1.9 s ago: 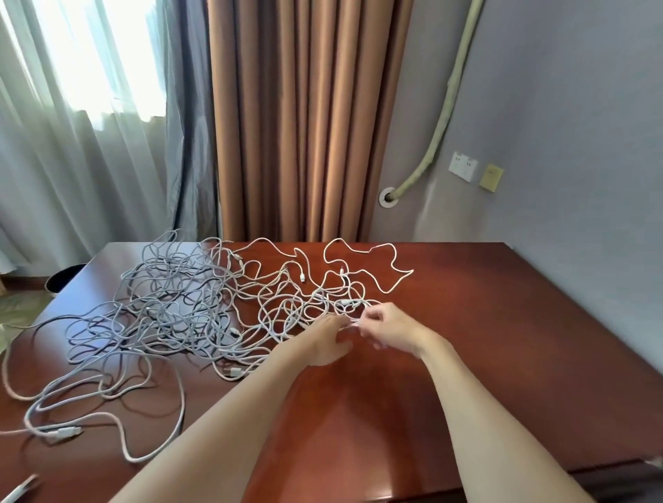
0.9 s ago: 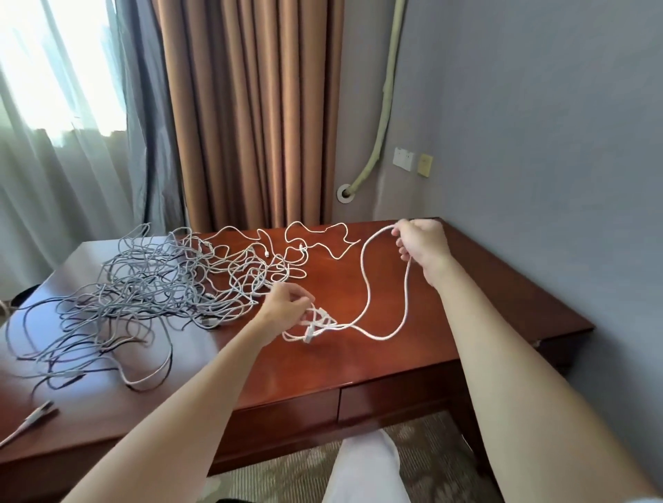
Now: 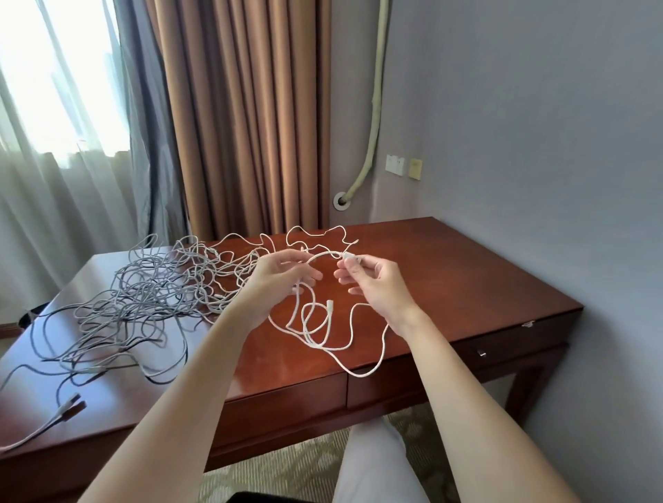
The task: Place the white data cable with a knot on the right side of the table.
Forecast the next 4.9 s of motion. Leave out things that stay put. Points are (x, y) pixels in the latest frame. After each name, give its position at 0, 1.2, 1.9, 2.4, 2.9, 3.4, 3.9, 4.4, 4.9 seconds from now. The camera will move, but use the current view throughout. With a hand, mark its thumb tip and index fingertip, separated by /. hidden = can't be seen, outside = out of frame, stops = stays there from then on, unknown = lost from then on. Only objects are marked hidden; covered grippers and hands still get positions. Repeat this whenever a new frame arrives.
white data cable: (326, 309) (322, 306) (296, 343) (287, 356) (294, 358) (309, 372) (327, 366) (275, 372) (287, 363)
left hand: (311, 270)/(314, 263) (282, 254)/(289, 268) (258, 312)/(267, 325) (244, 306)/(256, 307) (241, 302)/(250, 306) (301, 326)/(304, 297) (265, 294)/(284, 287) (257, 281)/(263, 263) (270, 303)/(278, 282)
right hand: (347, 259)/(339, 266) (334, 246)/(320, 256) (298, 289)/(297, 312) (274, 309)/(280, 321) (294, 312)/(292, 336) (303, 306)/(318, 349) (281, 302)/(294, 332) (300, 266)/(274, 282) (264, 285)/(269, 318)

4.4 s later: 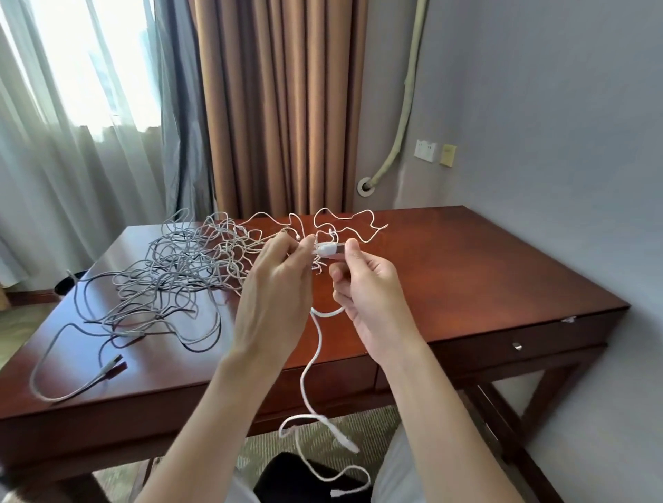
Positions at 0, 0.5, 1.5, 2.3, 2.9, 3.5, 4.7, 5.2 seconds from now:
white data cable: (316, 347) (330, 338) (325, 342) (325, 333) (311, 305) (299, 325) (307, 340) (295, 358)
left hand: (304, 254)/(309, 237) (320, 276)/(327, 255) (291, 264)/(302, 288) (286, 268)/(294, 301) (283, 232)/(284, 267) (241, 269)/(258, 289) (275, 277)/(262, 313) (268, 287)/(258, 323)
right hand: (348, 241)/(319, 256) (313, 257)/(315, 292) (316, 266)/(328, 303) (320, 268)/(325, 305) (319, 281)/(277, 318) (316, 289)/(286, 314) (311, 273)/(324, 313) (280, 283)/(297, 320)

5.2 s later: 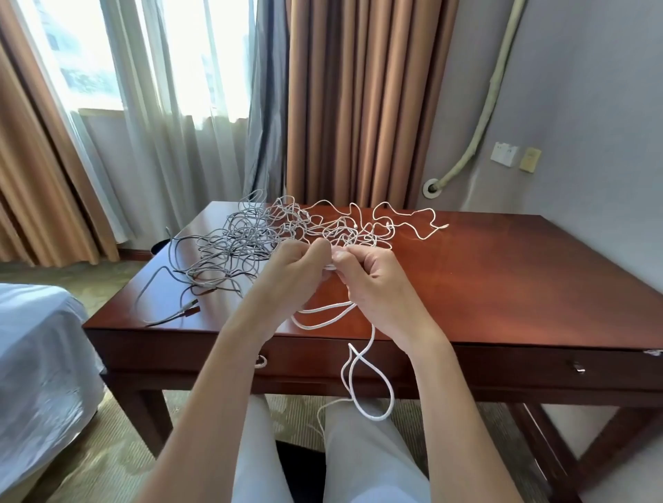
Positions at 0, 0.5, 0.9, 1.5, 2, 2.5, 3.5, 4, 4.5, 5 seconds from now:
white data cable: (337, 314) (345, 315) (339, 312) (326, 307) (311, 278) (300, 264) (340, 279) (333, 282) (328, 312) (330, 296)
left hand: (322, 250)/(309, 275) (330, 254)/(316, 295) (325, 243)/(304, 273) (320, 250)/(295, 277) (286, 235)/(265, 252) (261, 229)/(241, 244) (319, 230)/(300, 263) (324, 236)/(305, 254) (347, 241)/(323, 288) (322, 236)/(316, 286)
right hand: (332, 247)/(343, 284) (350, 252)/(357, 292) (345, 251)/(344, 293) (336, 269)/(333, 302) (358, 283)/(360, 293) (424, 289)/(395, 275) (354, 250)/(335, 283) (350, 255)/(344, 288) (331, 261)/(317, 271) (335, 259)/(350, 295)

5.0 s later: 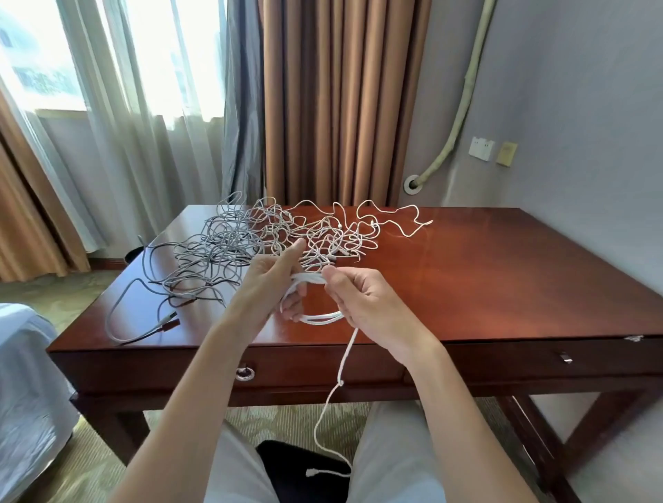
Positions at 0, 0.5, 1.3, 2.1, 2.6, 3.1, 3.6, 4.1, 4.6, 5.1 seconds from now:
white data cable: (319, 304) (312, 293) (320, 301) (332, 305) (334, 308) (340, 319) (334, 312) (301, 283) (320, 272) (330, 309)
left hand: (308, 241)/(304, 294) (295, 248)/(269, 280) (308, 259)/(277, 274) (325, 253)/(323, 284) (343, 260)/(316, 300) (333, 273)/(304, 319) (317, 253)/(316, 306) (291, 242)/(280, 281) (282, 226)/(287, 278) (313, 250)/(299, 305)
right hand: (323, 265)/(341, 302) (332, 260)/(341, 296) (338, 260)/(343, 315) (319, 267)/(349, 321) (313, 348)/(341, 351) (313, 338)/(339, 363) (340, 264)/(335, 280) (300, 294)/(307, 309) (319, 291)/(307, 304) (329, 265)/(335, 271)

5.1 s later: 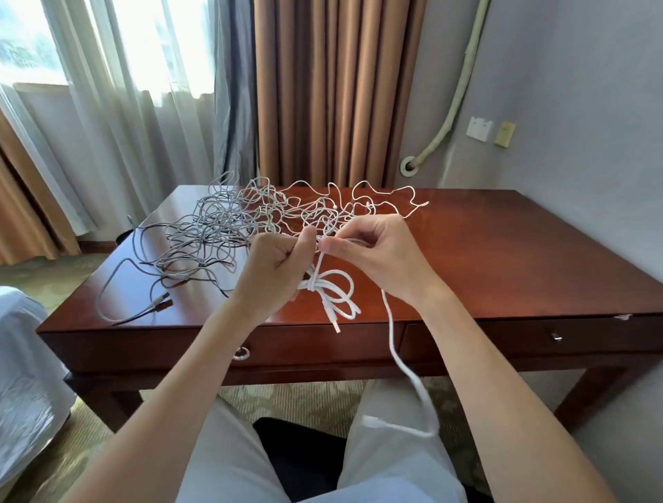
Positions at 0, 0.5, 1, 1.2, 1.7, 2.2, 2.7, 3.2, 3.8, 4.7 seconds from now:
white data cable: (325, 287) (305, 262) (318, 253) (308, 265) (325, 294) (303, 279) (317, 291) (313, 279) (326, 312) (327, 313)
left hand: (308, 227)/(293, 283) (285, 212)/(277, 260) (284, 209)/(290, 262) (279, 219)/(277, 271) (314, 234)/(290, 281) (271, 232)/(269, 282) (300, 235)/(283, 288) (285, 231)/(278, 281) (309, 242)/(304, 295) (297, 238)/(302, 305)
right hand: (324, 242)/(330, 248) (290, 299)/(281, 312) (317, 286)/(305, 294) (311, 296)/(304, 304) (338, 266)/(333, 268) (297, 310)/(305, 327) (332, 267)/(327, 272) (301, 299)/(302, 321) (322, 275)/(321, 272) (320, 280)/(313, 287)

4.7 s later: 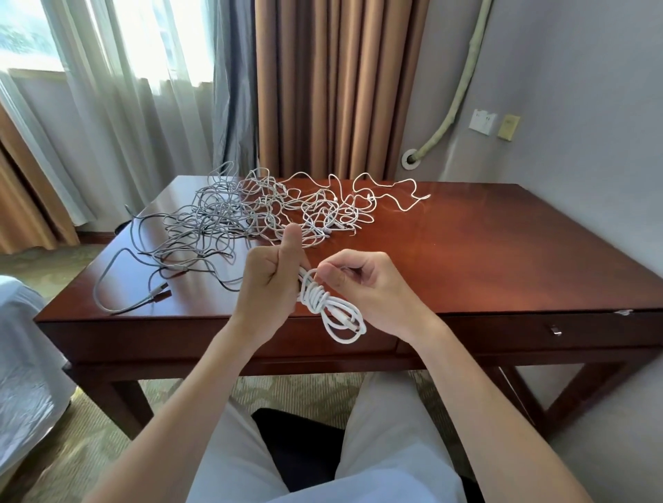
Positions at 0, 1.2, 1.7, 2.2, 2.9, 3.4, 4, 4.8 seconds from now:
white data cable: (326, 305) (341, 274) (325, 281) (322, 281) (348, 279) (399, 259) (521, 269) (628, 276)
left hand: (297, 229)/(302, 296) (315, 270)/(318, 266) (292, 244)/(326, 259) (313, 269)/(322, 254) (297, 259)/(305, 261) (386, 265)/(392, 255) (477, 273)/(504, 268) (585, 277)/(614, 277)
right hand: (320, 271)/(313, 279) (339, 261)/(334, 250) (327, 270)/(321, 258) (321, 270)/(318, 262) (351, 272)/(346, 267) (398, 266)/(396, 255) (520, 282)/(515, 269) (653, 284)/(636, 271)

